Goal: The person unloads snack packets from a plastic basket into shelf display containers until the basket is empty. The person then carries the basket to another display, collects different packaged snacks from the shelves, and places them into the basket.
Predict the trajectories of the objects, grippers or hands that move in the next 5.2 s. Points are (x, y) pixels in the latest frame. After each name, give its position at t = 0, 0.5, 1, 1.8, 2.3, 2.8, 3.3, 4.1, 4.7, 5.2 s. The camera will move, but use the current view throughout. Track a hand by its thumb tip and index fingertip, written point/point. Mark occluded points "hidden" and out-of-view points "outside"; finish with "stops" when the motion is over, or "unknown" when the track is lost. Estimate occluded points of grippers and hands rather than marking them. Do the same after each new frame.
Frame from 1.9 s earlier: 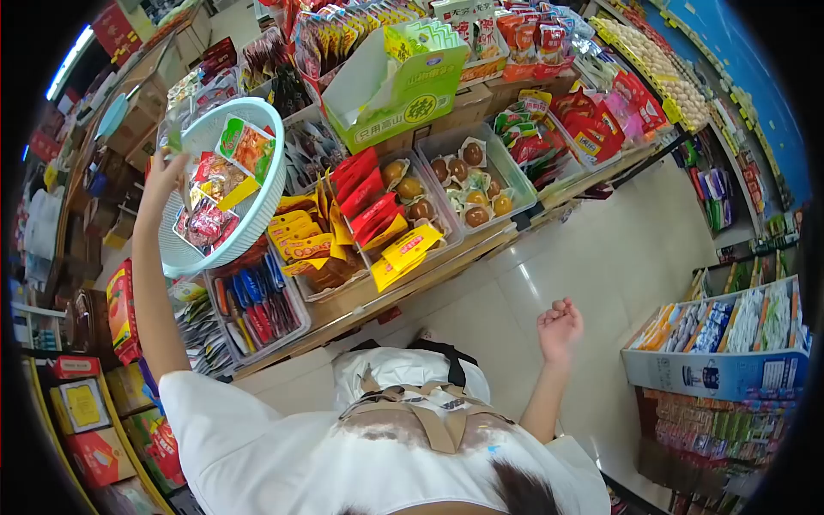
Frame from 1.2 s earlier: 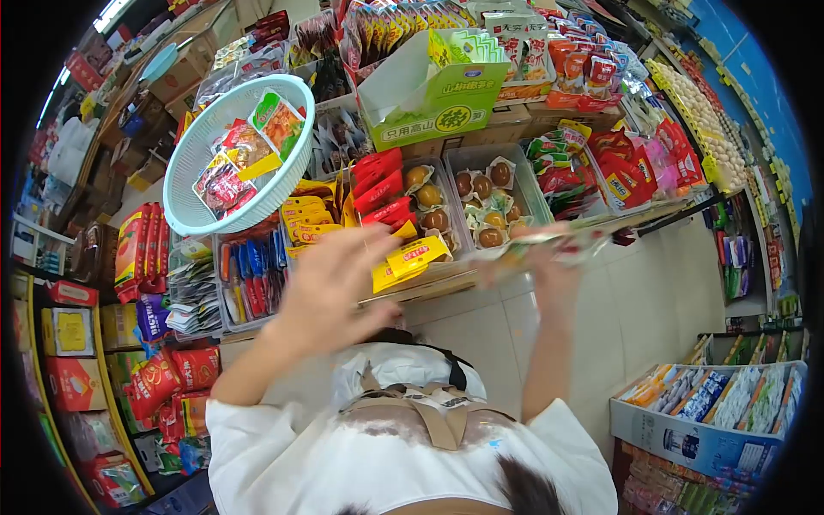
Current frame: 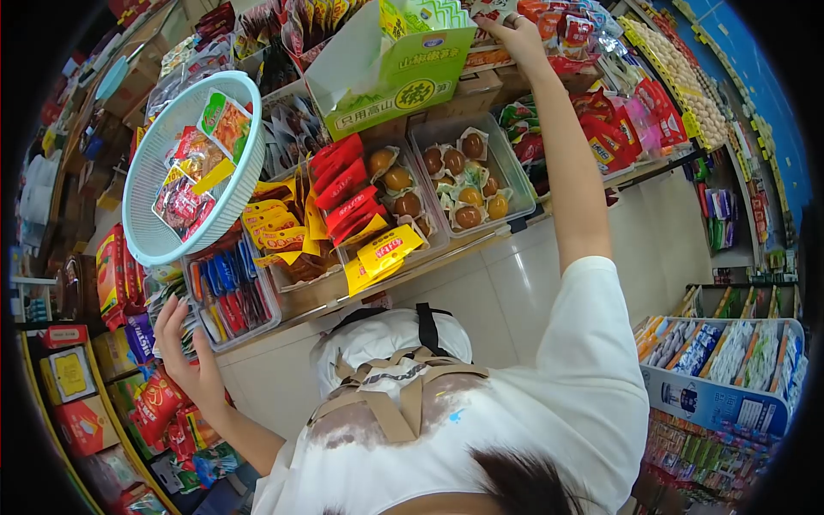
white printed snack pouch: (491, 15) (475, 9) outside stops
green and orange snack pouch: (225, 124) (225, 124) (225, 124) (225, 124) (235, 128) (206, 128) (360, 229) (345, 12) (338, 19) (393, 24)
left hand: (194, 329)/(181, 305) (205, 330)/(198, 305) (138, 289)/(147, 276) (132, 235)/(121, 217) (226, 146)/(245, 110) (193, 130)/(191, 119) (339, 301)/(351, 290) (338, 232)/(337, 227) (248, 290)/(252, 274) (215, 319)/(210, 306)
right hand: (482, 23)/(487, 18) (523, 45)/(530, 34) (554, 252)/(544, 245) (541, 256)/(531, 244) (555, 296)/(546, 284) (543, 292)/(534, 278) (353, 250)/(358, 161) outside outside outside

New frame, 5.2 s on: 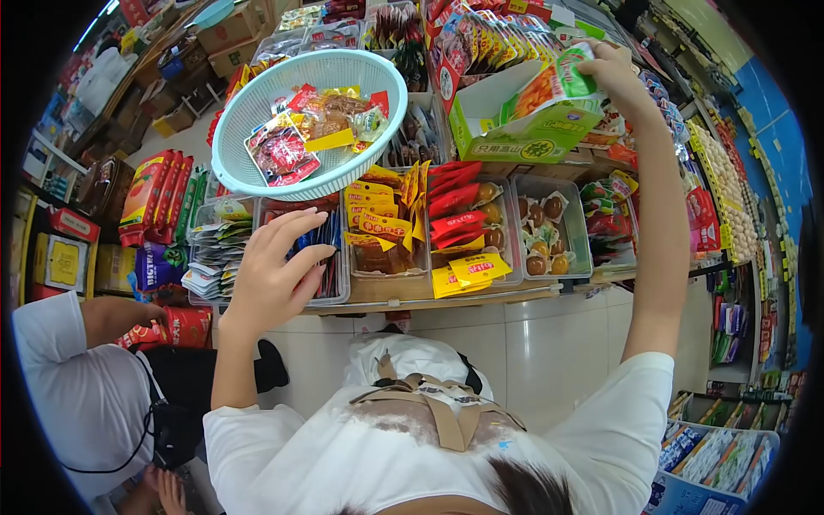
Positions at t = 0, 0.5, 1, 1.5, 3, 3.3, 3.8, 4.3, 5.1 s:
green and orange snack pouch: (551, 88) (525, 99) (532, 95) stops
yellow-ended meat snack packet with red logo: (326, 125) (326, 125) (326, 125) (337, 125) (500, 315) (554, 325) (553, 315) (514, 282) (454, 282)
left hand: (315, 267)/(323, 251) (316, 280)/(321, 268) (284, 179)/(288, 167) (327, 153)/(330, 126) (451, 354)/(445, 354) (449, 351)/(466, 343) (446, 267)/(458, 254) (437, 254)/(447, 245) (439, 260)/(447, 248)
right hand: (579, 63)/(570, 43) (540, 81)/(549, 53) (547, 141)/(540, 89) (542, 320)/(537, 301) (509, 310)/(508, 289) (571, 323)/(579, 305) (567, 316)/(576, 299) (504, 281)/(504, 262) (476, 281)/(473, 269)

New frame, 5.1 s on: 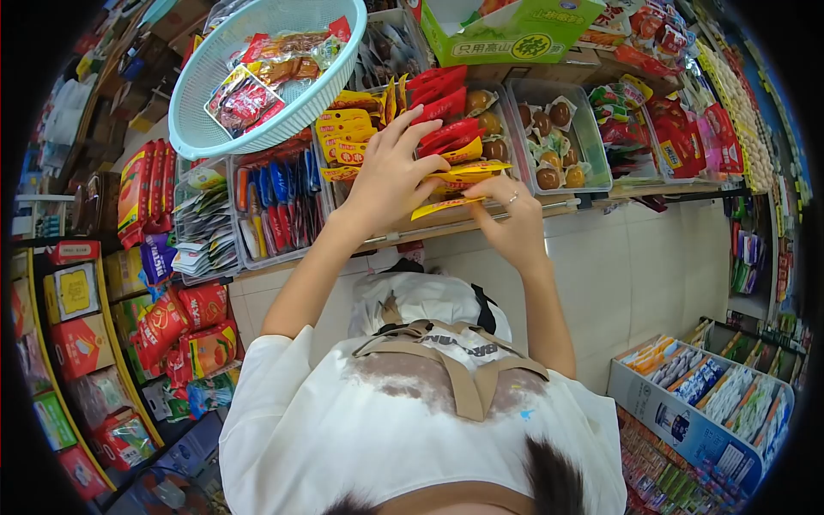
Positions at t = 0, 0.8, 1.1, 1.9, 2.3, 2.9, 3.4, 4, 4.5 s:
red-ended skewer snack packet: (299, 44) (299, 44) (299, 40) (300, 45) (261, 23) (484, 100) (578, 197) (642, 93) (626, 84)
left hand: (431, 182)/(438, 167) (295, 51)/(298, 37) (265, 51)/(273, 35) (272, 68)/(278, 47) (228, 39)/(232, 35) (327, 113)/(357, 65) (467, 246)/(523, 210) (312, 235)/(315, 207) (311, 234)/(316, 209)
right hand: (477, 202)/(471, 187) (486, 215)/(485, 196) (488, 214)/(485, 197) (489, 212)/(484, 197) (489, 213)/(486, 196) (523, 235)/(530, 190) (591, 201)/(604, 167) (665, 96)/(674, 81) (641, 83)/(651, 67)

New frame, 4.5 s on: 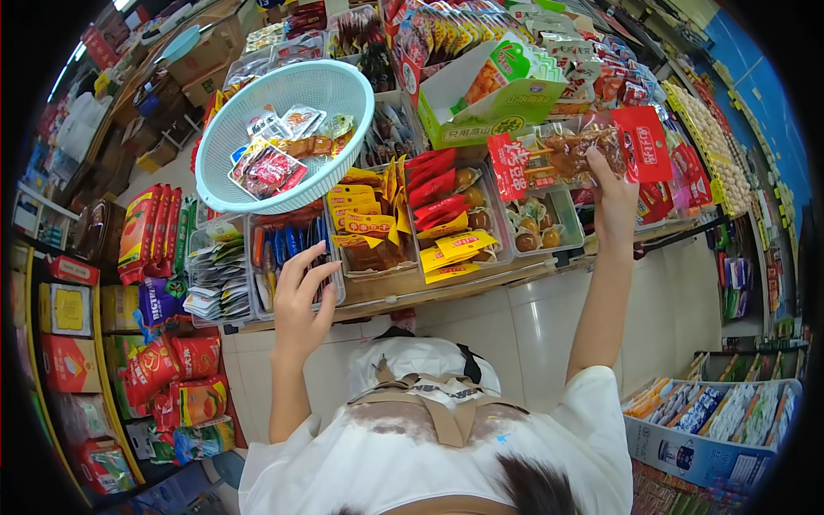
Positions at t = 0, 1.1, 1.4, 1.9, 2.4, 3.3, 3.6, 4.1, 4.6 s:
red-ended skewer snack packet: (579, 153) (613, 178) (614, 189) (555, 215) (531, 175) (439, 195) stops
yellow-ended brown snack packet: (312, 145) (312, 145) (312, 145) (312, 145) (312, 145) (312, 145) (312, 145) (318, 143) (275, 113)
left hand: (328, 287)/(334, 266) (338, 270)/(345, 254) (343, 266)/(351, 251) (344, 262)/(350, 245) (427, 245)/(426, 209) (408, 255)/(410, 222) (292, 177)/(303, 159) (306, 158)/(308, 141) (270, 120)/(288, 98)
right hand: (590, 151)/(600, 134) (639, 170)/(632, 161) (645, 179)/(638, 168) (594, 201)/(584, 192) (553, 176)/(546, 167) (448, 196)/(449, 195) (454, 197)/(456, 196) (549, 249)/(542, 238) (576, 295)/(570, 288)

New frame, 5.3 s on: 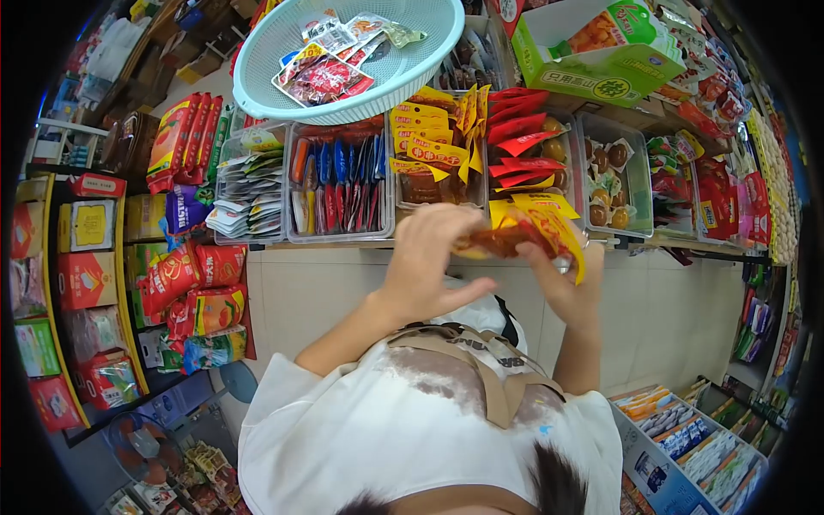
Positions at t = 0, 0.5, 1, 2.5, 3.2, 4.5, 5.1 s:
yellow-ended brown snack packet: (521, 239) (418, 167) (416, 170) hidden (426, 175) stops
dark red snack pouch with white edges: (322, 77) (322, 77) (322, 77) (364, 109) (593, 244) hidden outside
left hand: (479, 276)/(473, 222) (364, 237)/(357, 202) (334, 193)/(339, 167) (297, 60)/(290, 35) (493, 301)/(503, 265) (325, 279)/(319, 254) (335, 261)/(336, 237)
right hand: (518, 248)/(529, 210) (421, 179)/(419, 159) (436, 191)/(432, 178) (497, 302)/(493, 265) (618, 276)/(632, 261) outside outside

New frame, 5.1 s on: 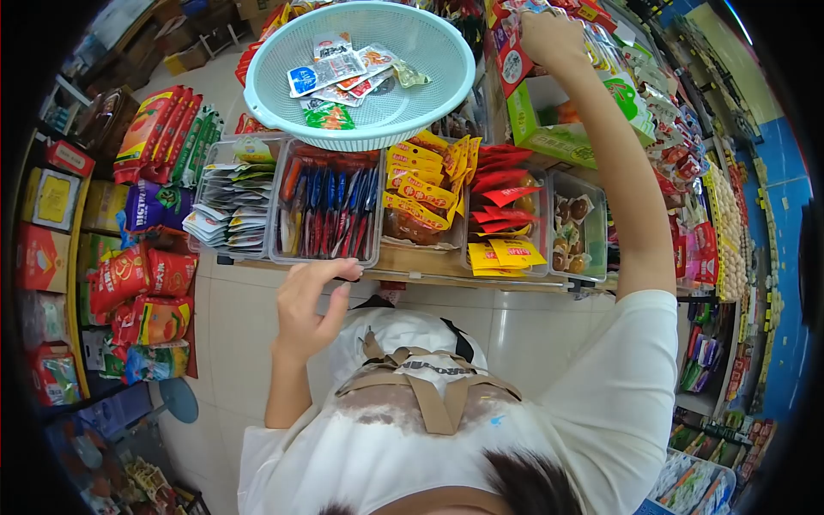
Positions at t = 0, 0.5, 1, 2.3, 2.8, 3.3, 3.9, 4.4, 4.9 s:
vacuum-packed golden egg: (411, 75) (411, 75) (413, 76) (528, 273) (594, 236) (574, 234) (578, 233) (579, 233) (588, 232)
small blue and white snack sachet: (324, 73) (324, 73) (324, 73) (324, 73) (324, 73) (324, 73) (334, 68) (326, 71) (458, 83)
left hand: (339, 284)/(346, 261) (308, 268)/(318, 252) (386, 71)/(416, 59) (542, 287)/(544, 254) (510, 288)/(518, 237) (485, 281)/(493, 240) (315, 92)/(321, 61) (314, 78)/(317, 66) (454, 99)/(435, 71)
right hand: (533, 28)/(535, 22) (538, 20)/(551, 9) (571, 280)/(566, 264) (540, 298)/(562, 255) (598, 244)/(604, 224) (576, 239)/(579, 225) (579, 232)/(582, 224) (580, 231)/(581, 223) (603, 232)/(601, 225)

